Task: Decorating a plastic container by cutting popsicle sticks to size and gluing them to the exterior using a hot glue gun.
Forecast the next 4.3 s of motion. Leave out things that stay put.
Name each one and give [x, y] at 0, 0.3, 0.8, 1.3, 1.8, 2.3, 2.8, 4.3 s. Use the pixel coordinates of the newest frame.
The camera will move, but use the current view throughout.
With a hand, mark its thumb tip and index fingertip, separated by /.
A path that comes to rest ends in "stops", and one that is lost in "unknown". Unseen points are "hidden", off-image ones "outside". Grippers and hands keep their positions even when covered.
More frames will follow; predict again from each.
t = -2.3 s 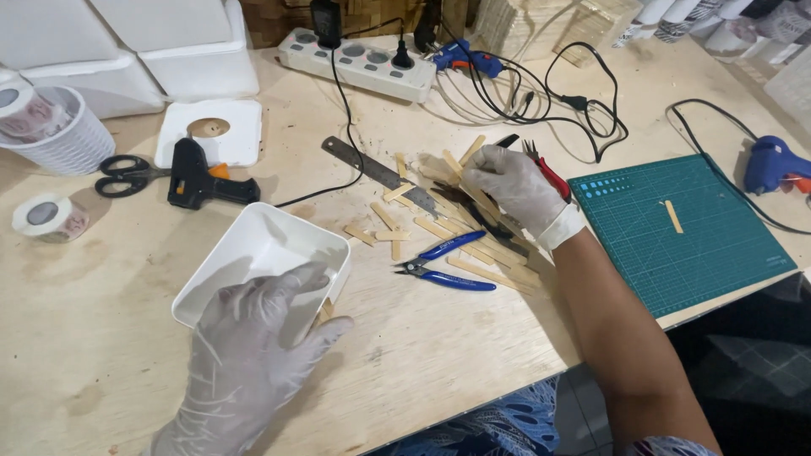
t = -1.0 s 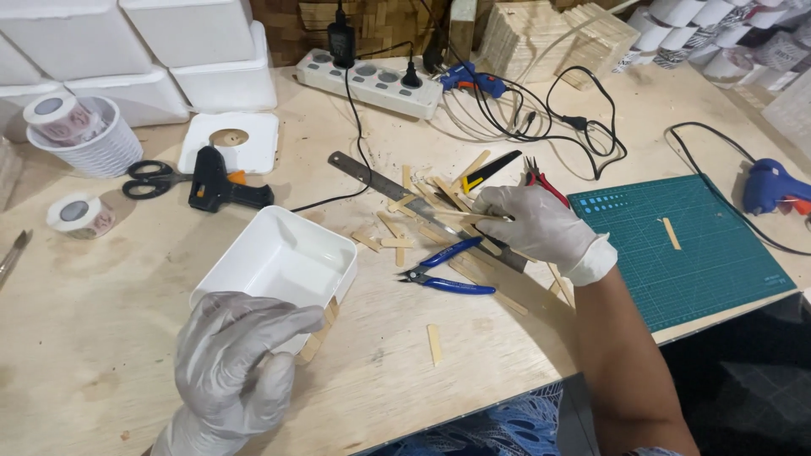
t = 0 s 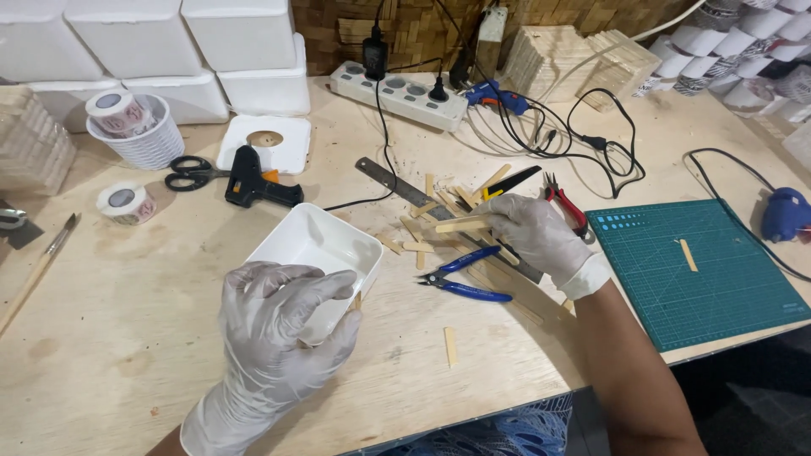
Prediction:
white plastic container: [313, 266] [313, 266] [313, 266] [313, 266] [304, 265] [325, 284] [278, 297] [303, 330]
long popsicle stick: [464, 222] [468, 214] [485, 169] [493, 228] [432, 327] [427, 302] [445, 286] [506, 274]
left hand: [355, 301]/[345, 280] [351, 299]/[350, 286] [365, 301]/[341, 274] [365, 366]/[338, 283] [343, 289]/[322, 306] [335, 315]/[340, 288] [322, 340]/[316, 308] [346, 213]/[352, 185]
right hand: [487, 217]/[475, 216] [509, 193]/[505, 193] [516, 185]/[520, 176] [538, 255]/[522, 233] [471, 333]/[463, 327] [462, 322]/[458, 332] [472, 316]/[471, 320] [523, 315]/[519, 314]

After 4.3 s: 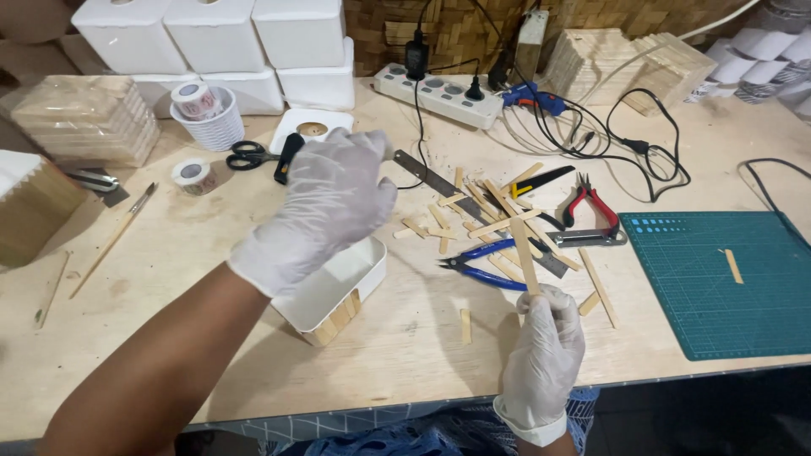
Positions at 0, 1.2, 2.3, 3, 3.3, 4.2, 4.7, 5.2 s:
white plastic container: [329, 289] [380, 255] [361, 257] [359, 257] [367, 259] [307, 229] [328, 239] [323, 239]
long popsicle stick: [525, 257] [425, 279] [385, 286] [371, 290] [377, 292] [352, 252] [359, 256] [359, 250]
left hand: [376, 186]/[384, 164] [374, 283]/[393, 280] [352, 289]/[381, 257] [345, 281]/[382, 273] [358, 288]/[381, 289] [312, 271]/[301, 241] [324, 269]/[326, 246] [319, 262]/[331, 247]
right hand: [539, 298]/[534, 296] [463, 299]/[462, 295] [435, 303]/[438, 295] [419, 302]/[421, 292] [420, 302]/[420, 292] [552, 276]/[537, 260] [482, 290]/[504, 228] [480, 278]/[491, 236]

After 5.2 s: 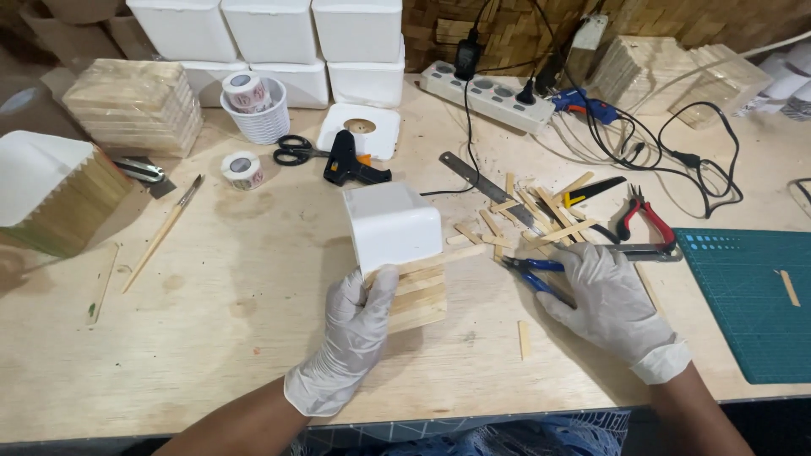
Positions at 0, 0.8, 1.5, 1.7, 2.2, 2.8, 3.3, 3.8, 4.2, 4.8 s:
white plastic container: [395, 250] [389, 246] [401, 253] [404, 255] [398, 259] [403, 257] [402, 252] [405, 255] [407, 257] [378, 220]
long popsicle stick: [431, 262] [429, 275] [442, 278] [437, 277] [438, 278] [435, 284] [435, 286] [438, 290] [439, 290] [471, 282]
blue-handled cutters: [533, 274] [483, 309] [471, 315] [471, 308] [468, 306] [474, 309] [473, 312] [477, 325] [479, 326] [522, 308]
left hand: [392, 274]/[399, 257] [390, 286]/[402, 272] [402, 290]/[418, 265] [404, 288]/[417, 276] [396, 291]/[408, 273] [401, 295]/[405, 267] [401, 295]/[408, 267] [402, 298]/[410, 273] [404, 297]/[409, 269] [393, 270]/[411, 248]
right hand: [538, 293]/[549, 250] [511, 327]/[460, 309] [495, 334]/[459, 319] [494, 326]/[461, 314] [480, 327]/[458, 321] [483, 329]/[457, 311] [478, 333]/[461, 318] [474, 334]/[468, 337] [473, 333]/[468, 336] [532, 332]/[502, 323]

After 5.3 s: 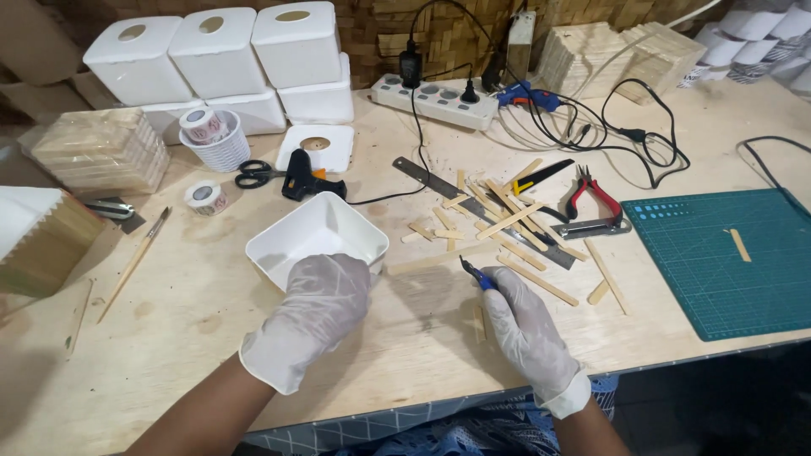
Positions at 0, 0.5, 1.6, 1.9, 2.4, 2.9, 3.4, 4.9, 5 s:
long popsicle stick: [433, 262] [437, 260] [443, 258] [435, 258] [415, 259] [419, 276] [420, 290] [414, 254] [411, 253]
blue-handled cutters: [480, 276] [481, 274] [490, 277] [472, 286] [439, 288] [455, 299] [459, 302] [445, 298] [451, 296]
left hand: [319, 283]/[331, 280] [421, 277]/[408, 245] [427, 281]/[449, 286] [423, 282]/[443, 288] [408, 296]/[411, 269] [436, 301]/[428, 300] [443, 310]/[421, 318] [402, 278]/[417, 288] [397, 275]/[413, 286]
right hand: [490, 293]/[476, 282] [490, 289]/[478, 279] [491, 292]/[484, 292] [478, 292]/[464, 300] [438, 297]/[422, 278] [471, 308]/[465, 281] [482, 293]/[468, 338] [459, 323]/[452, 283] [464, 316]/[460, 283]

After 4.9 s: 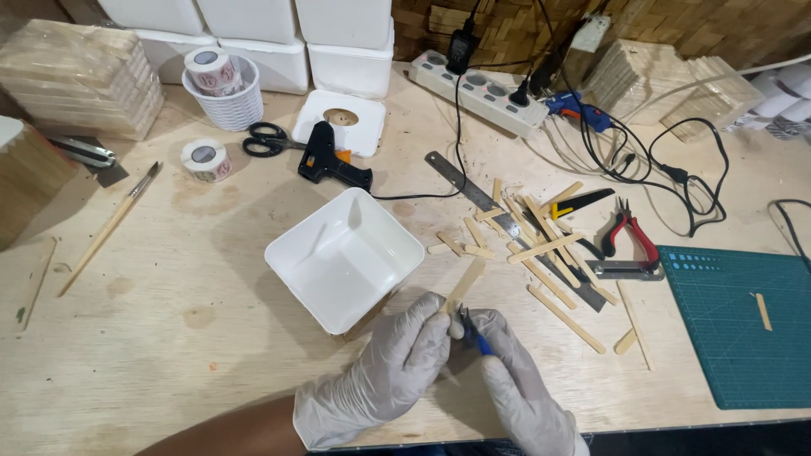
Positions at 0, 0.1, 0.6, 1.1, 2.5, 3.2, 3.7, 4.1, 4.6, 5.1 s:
long popsicle stick: [461, 289] [461, 289] [462, 289] [460, 289] [460, 289] [448, 290] [470, 290] [469, 291] [470, 293] [477, 307]
blue-handled cutters: [475, 333] [479, 328] [472, 329] [471, 328] [478, 341] [493, 338] [478, 337] stops
left hand: [446, 317]/[458, 327] [444, 315]/[457, 327] [443, 321]/[455, 320] [443, 319]/[455, 329] [444, 316]/[453, 337] [422, 297]/[456, 332] [450, 315]/[454, 327] [448, 318]/[452, 323] [450, 322]/[452, 323] [460, 333]/[459, 338]
right hand: [490, 365]/[483, 316] [494, 357]/[488, 314] [485, 348]/[457, 321] [481, 347]/[455, 331] [470, 358]/[473, 337] [494, 357]/[499, 317] [491, 361]/[475, 321] [487, 358]/[466, 319] [485, 359]/[469, 319] [485, 360]/[463, 331]

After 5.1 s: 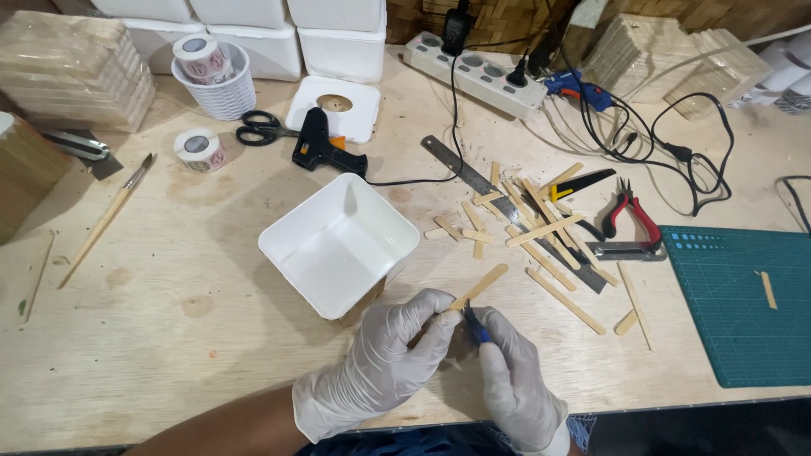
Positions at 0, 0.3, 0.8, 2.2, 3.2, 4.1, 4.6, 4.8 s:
blue-handled cutters: [476, 326] [474, 325] [473, 324] [470, 327] [484, 342] [477, 339] stops
left hand: [457, 317]/[457, 321] [454, 315]/[449, 324] [448, 312]/[448, 312] [442, 313]/[444, 322] [447, 316]/[450, 333] [444, 335]/[447, 331] [441, 326]/[447, 328] [440, 318]/[442, 320]
right hand: [485, 343]/[462, 315] [484, 343]/[461, 324] [486, 350]/[479, 309] [481, 347]/[455, 315] [478, 341]/[469, 337] [489, 354]/[468, 346] [461, 341]/[475, 324] [463, 347]/[477, 339]

